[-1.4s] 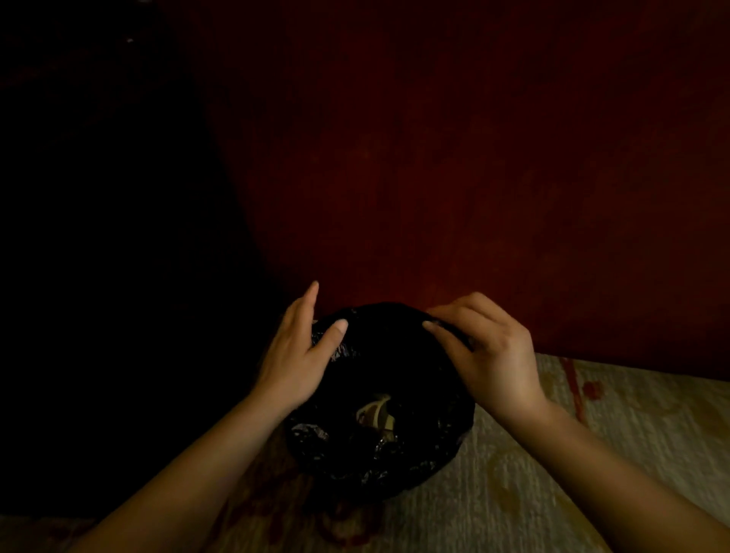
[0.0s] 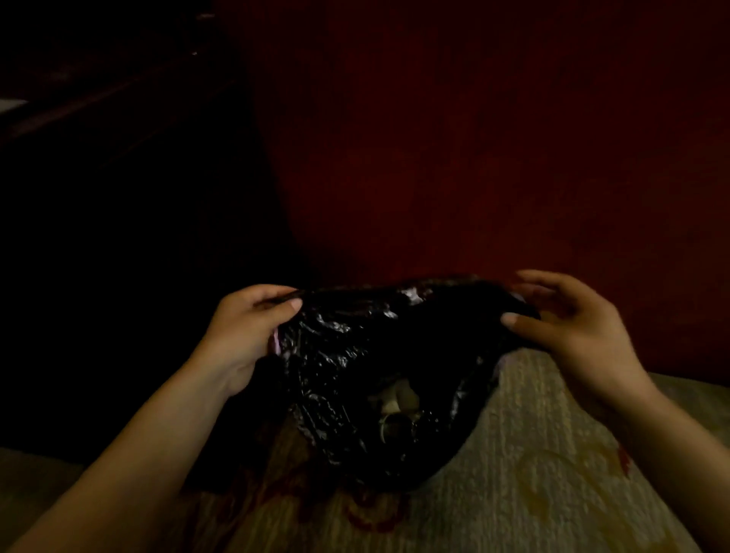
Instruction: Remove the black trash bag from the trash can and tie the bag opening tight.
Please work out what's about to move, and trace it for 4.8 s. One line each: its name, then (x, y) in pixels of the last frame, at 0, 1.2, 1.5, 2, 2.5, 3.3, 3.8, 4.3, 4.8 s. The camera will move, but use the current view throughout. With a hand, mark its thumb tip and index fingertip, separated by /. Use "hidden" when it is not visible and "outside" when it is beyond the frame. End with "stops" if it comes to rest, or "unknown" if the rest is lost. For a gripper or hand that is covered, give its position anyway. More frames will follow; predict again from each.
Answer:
black trash bag with purple drawstring: (394, 376) (399, 327) (407, 322) (410, 308) (410, 293) (406, 276) (408, 288) (391, 313) (389, 325)
left hand: (299, 302)/(300, 293) (278, 299)/(274, 301) (294, 280)/(290, 283) (297, 261)/(292, 261) (215, 195)/(212, 200) (322, 138)/(316, 147) (311, 142)/(303, 148) (360, 185)/(358, 184) (376, 218)/(388, 250)
right hand: (506, 320)/(517, 271) (515, 309)/(517, 257) (515, 293)/(521, 261) (528, 278)/(511, 252) (608, 239)/(613, 229) (513, 183)/(508, 177) (522, 123)/(522, 114) (400, 223)/(398, 200) (371, 188)/(376, 198)

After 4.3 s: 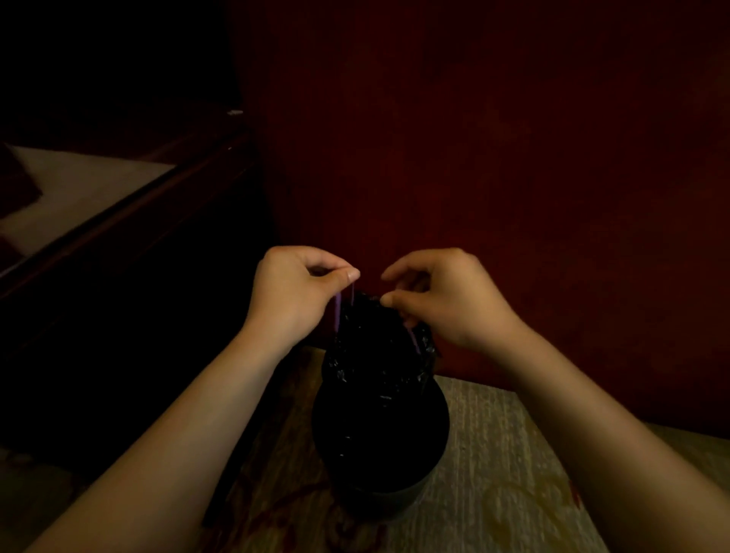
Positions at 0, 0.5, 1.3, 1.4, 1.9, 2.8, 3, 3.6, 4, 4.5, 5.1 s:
black trash bag with purple drawstring: (379, 365) (378, 374) (361, 384) (359, 384) (365, 390) (370, 387) (373, 381) (363, 382) (362, 381) (361, 386) (366, 383)
left hand: (358, 267)/(357, 267) (369, 292)/(377, 315) (369, 291)/(380, 321) (367, 293)/(378, 319) (371, 295)/(381, 320) (374, 327)/(381, 323) (371, 313)/(376, 309) (360, 308)/(360, 303) (348, 304)/(349, 306) (353, 308)/(350, 314) (346, 314)/(348, 316)
right hand: (386, 296)/(385, 279) (366, 273)/(370, 279) (368, 297)/(364, 287) (372, 298)/(366, 293) (366, 290)/(362, 296) (377, 293)/(366, 304) (380, 299)/(369, 315) (358, 313)/(353, 311) (364, 311)/(371, 296) (365, 301)/(356, 315) (372, 312)/(377, 303)

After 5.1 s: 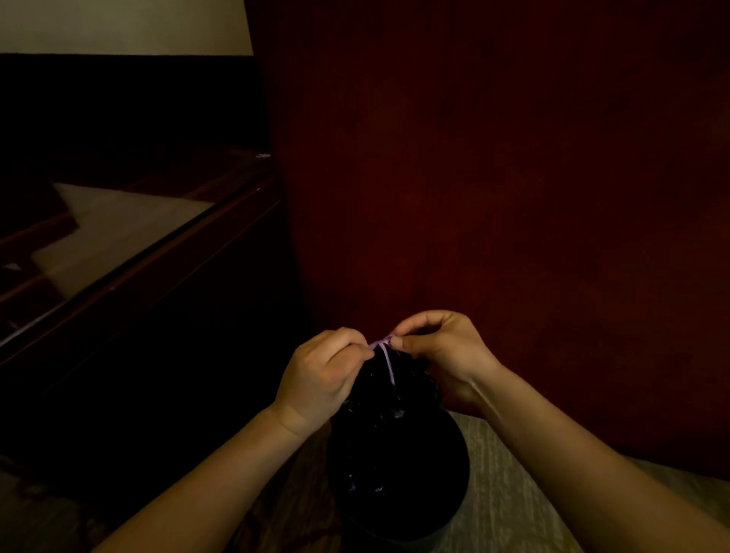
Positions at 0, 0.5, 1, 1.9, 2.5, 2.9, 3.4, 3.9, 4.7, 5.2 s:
black trash bag with purple drawstring: (386, 420) (394, 421) (397, 436) (399, 386) outside hidden hidden hidden hidden hidden
left hand: (366, 348)/(367, 350) (325, 395)/(328, 399) (372, 418)/(357, 359) (388, 339)/(379, 310) outside unknown
right hand: (391, 346)/(396, 337) (457, 351)/(455, 347) (406, 396)/(415, 347) (412, 338)/(413, 329) outside unknown

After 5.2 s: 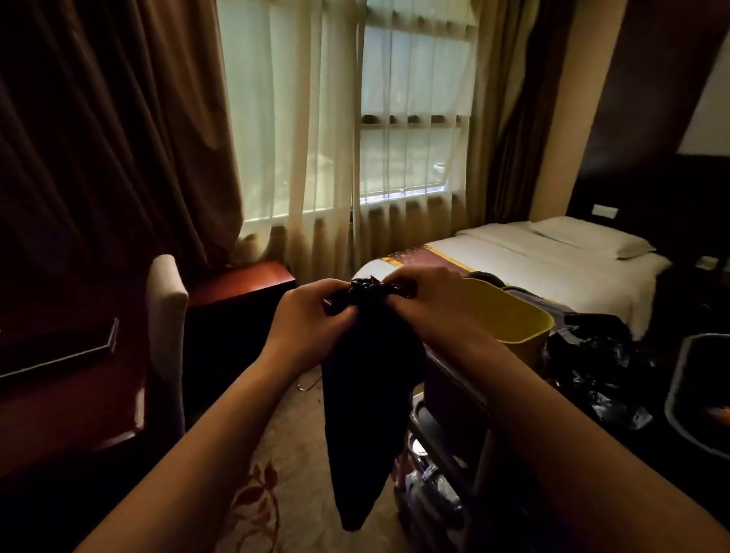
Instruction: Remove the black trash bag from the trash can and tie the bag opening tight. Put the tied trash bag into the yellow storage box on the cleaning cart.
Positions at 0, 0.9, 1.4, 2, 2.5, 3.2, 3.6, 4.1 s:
black trash bag with purple drawstring: (368, 393) (477, 176) (474, 242) (481, 327) (477, 328) (460, 310) (449, 299) hidden
left hand: (359, 308)/(361, 290) (488, 106)/(489, 101) (488, 213)/(496, 204) (480, 310)/(490, 309) (471, 297)/(478, 282) (395, 290)/(390, 271) (330, 286)/(325, 270) (309, 276)/(305, 264)
right hand: (381, 293)/(377, 285) (499, 95)/(502, 86) (503, 206)/(508, 201) (503, 316)/(501, 319) (493, 325)/(496, 322) (423, 279)/(431, 265) (361, 273)/(369, 257) (334, 272)/(342, 261)

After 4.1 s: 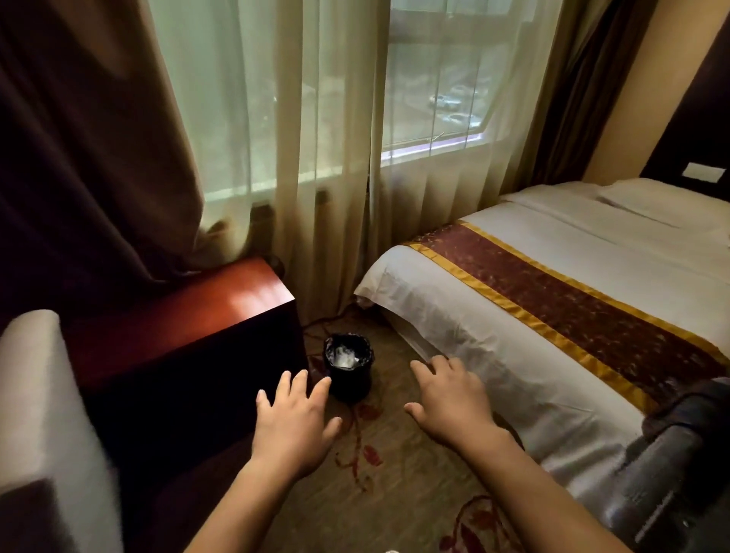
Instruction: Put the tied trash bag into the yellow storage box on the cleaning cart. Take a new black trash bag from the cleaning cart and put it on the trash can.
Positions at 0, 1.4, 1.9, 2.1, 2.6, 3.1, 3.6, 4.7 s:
left hand: (342, 411)/(328, 367) (345, 294)/(334, 289) (343, 341)/(329, 338) (341, 351)/(326, 347) (328, 357)/(321, 357) (327, 355)/(329, 352) (326, 350)/(312, 350) (328, 341)/(325, 342)
right hand: (401, 398)/(412, 359) (362, 273)/(362, 270) (360, 328)/(355, 321) (355, 335)/(355, 329) (351, 333)/(354, 336) (349, 327)/(351, 327) (350, 324)/(349, 323) (362, 332)/(356, 326)

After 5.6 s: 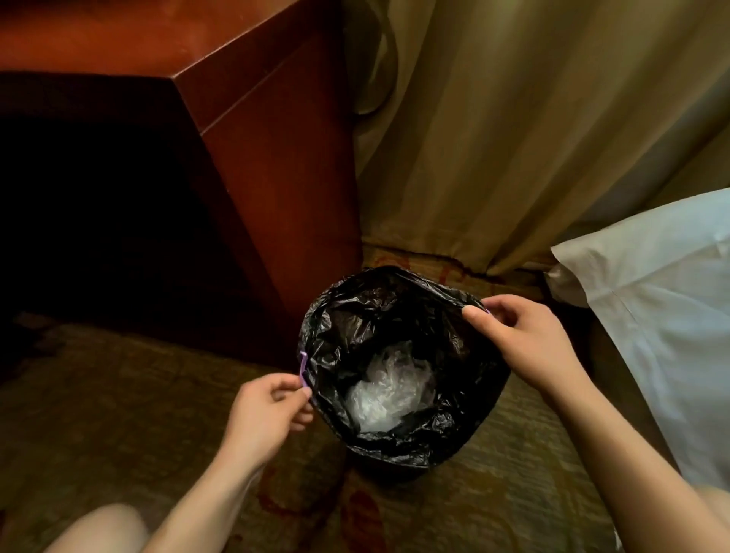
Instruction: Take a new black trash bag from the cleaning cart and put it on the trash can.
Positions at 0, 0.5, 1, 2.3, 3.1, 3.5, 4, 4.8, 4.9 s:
black drawstring trash bag holding clear plastic: (399, 367) (396, 353) (400, 364) (404, 326) (399, 317) (400, 310) (394, 316) (392, 329) (390, 330)
left hand: (305, 394)/(308, 390) (303, 342)/(304, 360) (323, 322)/(330, 330) (305, 277)/(312, 285) (294, 241)/(299, 235) (323, 214)/(332, 217) (365, 215)/(372, 222) (392, 249)/(410, 267) (382, 248)/(407, 260)
right hand: (465, 307)/(473, 311) (477, 285)/(475, 291) (429, 332)/(445, 341) (488, 273)/(497, 280) (503, 213)/(501, 209) (462, 213)/(459, 209) (427, 212)/(428, 206) (390, 221)/(387, 217) (397, 238)/(394, 244)

